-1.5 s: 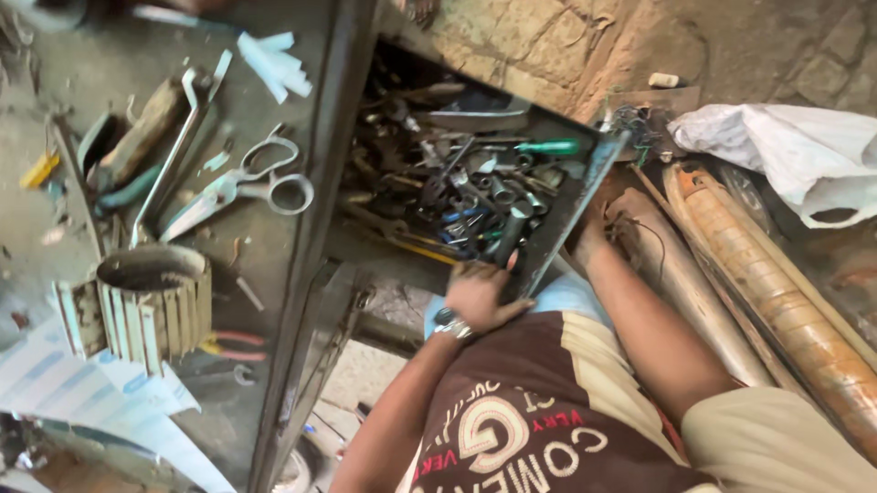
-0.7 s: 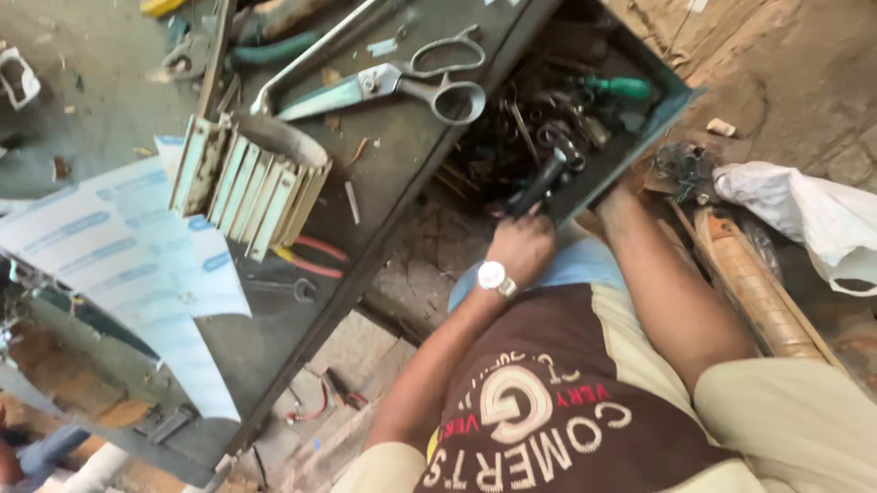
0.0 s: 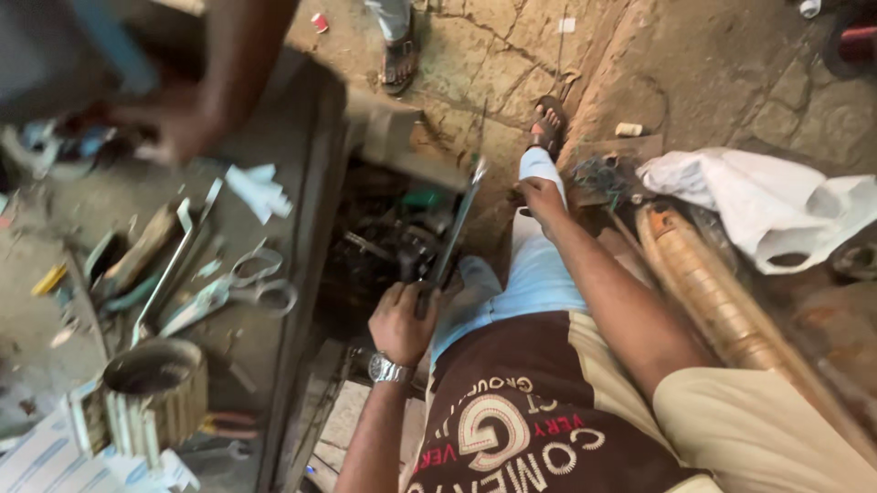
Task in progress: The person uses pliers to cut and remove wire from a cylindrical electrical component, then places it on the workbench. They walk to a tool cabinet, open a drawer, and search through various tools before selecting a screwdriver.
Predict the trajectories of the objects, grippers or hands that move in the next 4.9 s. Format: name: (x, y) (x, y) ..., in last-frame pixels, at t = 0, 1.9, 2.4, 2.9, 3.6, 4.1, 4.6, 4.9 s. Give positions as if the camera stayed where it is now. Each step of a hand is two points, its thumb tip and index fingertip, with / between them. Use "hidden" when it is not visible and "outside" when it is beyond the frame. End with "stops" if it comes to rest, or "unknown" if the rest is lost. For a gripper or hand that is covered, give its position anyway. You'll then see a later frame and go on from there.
metal tool drawer: (400, 233) hidden hidden hidden (381, 246) stops
green toothbrush: hidden (464, 108) (453, 113) (539, 31) (424, 29) (465, 251) (413, 310) (377, 249)
long green-handled screwdriver: hidden hidden (418, 135) (526, 81) (513, 73) (471, 206) (392, 234) (392, 223)
left hand: (435, 287)/(425, 284) (450, 100)/(437, 84) (452, 109)/(451, 111) (532, 41)/(531, 30) (466, 3)/(485, 15) (442, 236)/(431, 225) (417, 308)/(392, 311) (394, 241)/(377, 239)
right hand: (508, 174)/(502, 181) (562, 69)/(569, 62) (564, 62)/(571, 56) (590, 30)/(595, 38) (546, 93)/(531, 71) (510, 212)/(475, 201) (404, 249)/(399, 235) (388, 230)/(377, 218)

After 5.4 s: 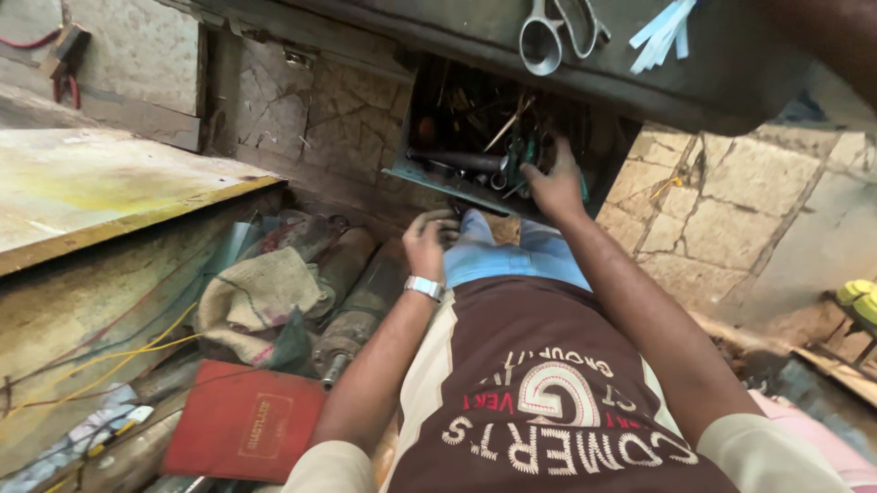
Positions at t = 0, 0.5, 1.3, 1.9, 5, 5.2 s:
metal tool drawer: (507, 144) (509, 143) (499, 168) (496, 194) (481, 231) (482, 234)
left hand: (439, 213)/(447, 207) (441, 169)/(451, 162) (425, 220)/(443, 210) (445, 252)/(454, 249) (457, 264)/(447, 255) (455, 264)/(446, 256)
right hand: (525, 167)/(553, 127) (550, 242)/(544, 213) (520, 293)/(515, 270) (508, 319)/(500, 290) unknown

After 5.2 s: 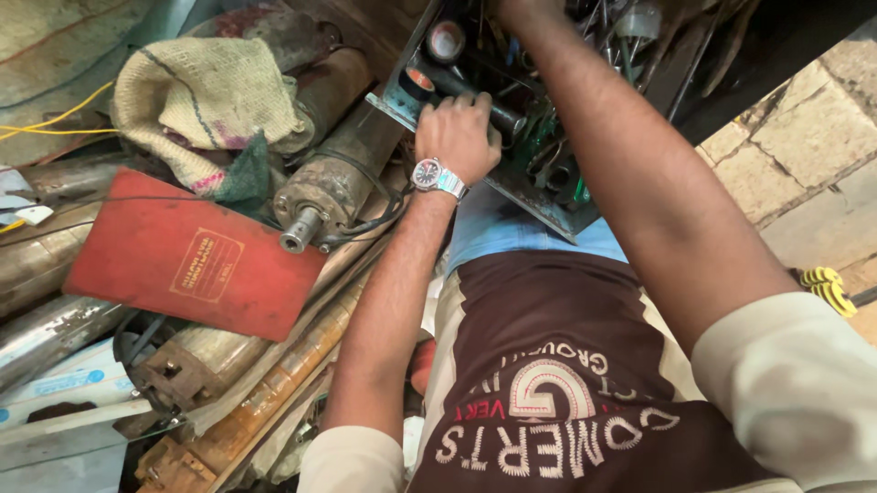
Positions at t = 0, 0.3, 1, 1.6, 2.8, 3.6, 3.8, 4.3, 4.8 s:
metal tool drawer: (569, 96) (573, 99) (603, 75) stops
thick dark steel rod: (473, 99) (473, 99) (473, 99) (473, 99) (473, 99) (473, 99) (470, 91) (464, 72) (458, 51)
slim dark metal tool: hidden hidden hidden (668, 133) hidden outside (655, 18) hidden hidden
black electrical tape roll: (445, 40) (445, 40) (438, 54) (424, 47) hidden hidden hidden hidden hidden
left hand: (488, 130)/(481, 115) (480, 135)/(476, 127) (474, 79)/(468, 56) (488, 78)/(503, 45) (526, 117)/(521, 100) (477, 54)/(481, 34) (481, 91)/(500, 71) (477, 121)/(504, 93) (478, 85)/(477, 48)

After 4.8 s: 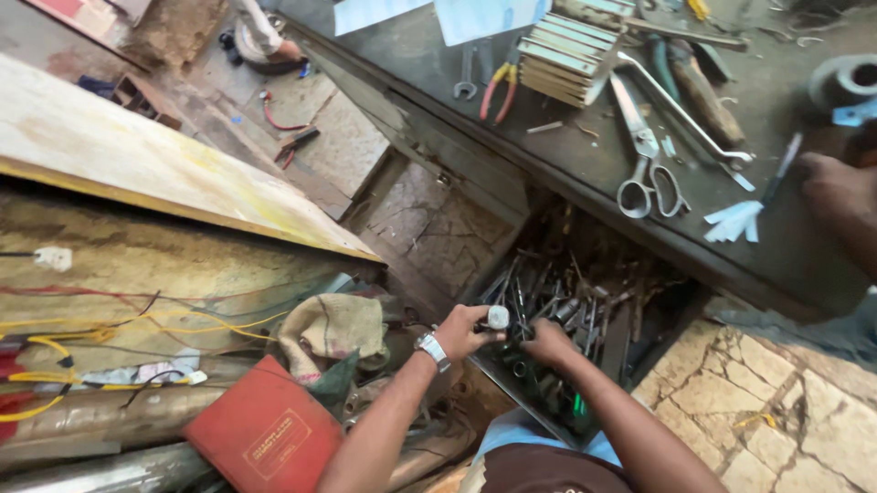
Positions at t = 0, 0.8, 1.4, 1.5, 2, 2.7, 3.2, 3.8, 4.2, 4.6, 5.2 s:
metal tool drawer: (575, 322) (575, 322) (575, 322) (575, 322) (575, 322) (575, 322) (559, 334) (548, 334) (564, 330) (563, 316) (570, 313)
translucent green-handled screwdriver: (580, 403) (580, 403) (580, 403) (580, 403) (580, 403) (580, 403) (580, 403) (580, 403) (580, 403) (580, 403) (629, 369)
thick dark steel rod: (491, 319) (453, 315) (457, 319) (455, 321) (477, 300) (412, 348) hidden hidden hidden hidden hidden
slim dark metal tool: hidden hidden (573, 277) (569, 290) (614, 275) (679, 389) (659, 397) (632, 408) (692, 351) (671, 433) (652, 405)
left hand: (502, 337)/(502, 319) (469, 315)/(463, 304) (472, 320)/(463, 308) (470, 324)/(462, 311) (494, 303)/(483, 289) (418, 334)/(420, 337) (495, 370)/(508, 373) (486, 377)/(499, 381) (504, 365)/(519, 368) (509, 347)/(524, 350) (508, 338)/(525, 339)
right hand: (519, 345)/(526, 336) (512, 272)/(537, 255) (554, 281)/(559, 289) (557, 294)/(566, 311) (596, 277)/(597, 272) (597, 337)/(634, 328) (565, 319)/(591, 314) (619, 421)/(619, 412) (680, 364)/(687, 345) (596, 388)/(609, 388) (633, 403)/(628, 396)

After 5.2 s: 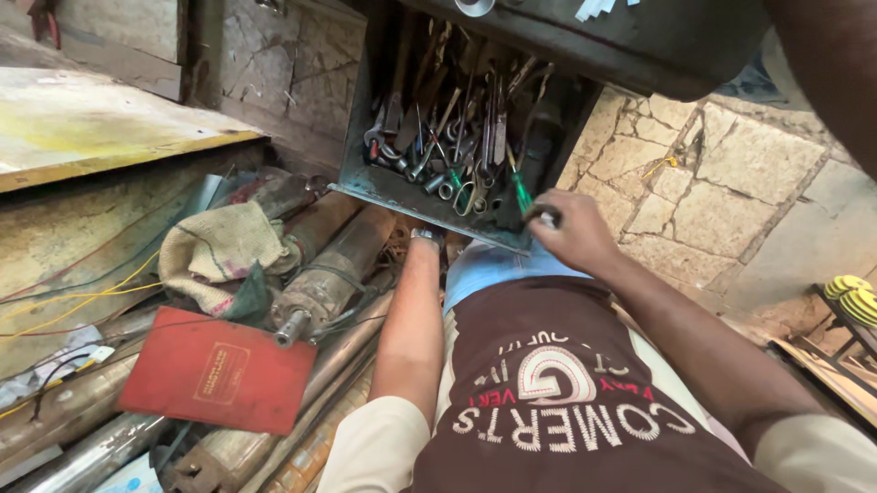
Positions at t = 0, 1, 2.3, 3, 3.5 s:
metal tool drawer: (459, 137) (458, 132) (464, 106) (476, 60) hidden
translucent green-handled screwdriver: (521, 189) (563, 214) (468, 125) hidden hidden
thick dark steel rod: hidden hidden hidden (405, 192) (433, 283)
slim dark metal tool: (548, 216) (578, 255) (592, 187) (550, 132) hidden
left hand: (410, 181)/(428, 175) (405, 176)/(426, 169) (421, 110)/(453, 103) (414, 166)/(417, 164) (429, 273)/(430, 274)
right hand: (530, 221)/(525, 214) (568, 261)/(565, 248) (515, 203)/(517, 178) (544, 131)/(555, 129) (567, 173)/(554, 157)

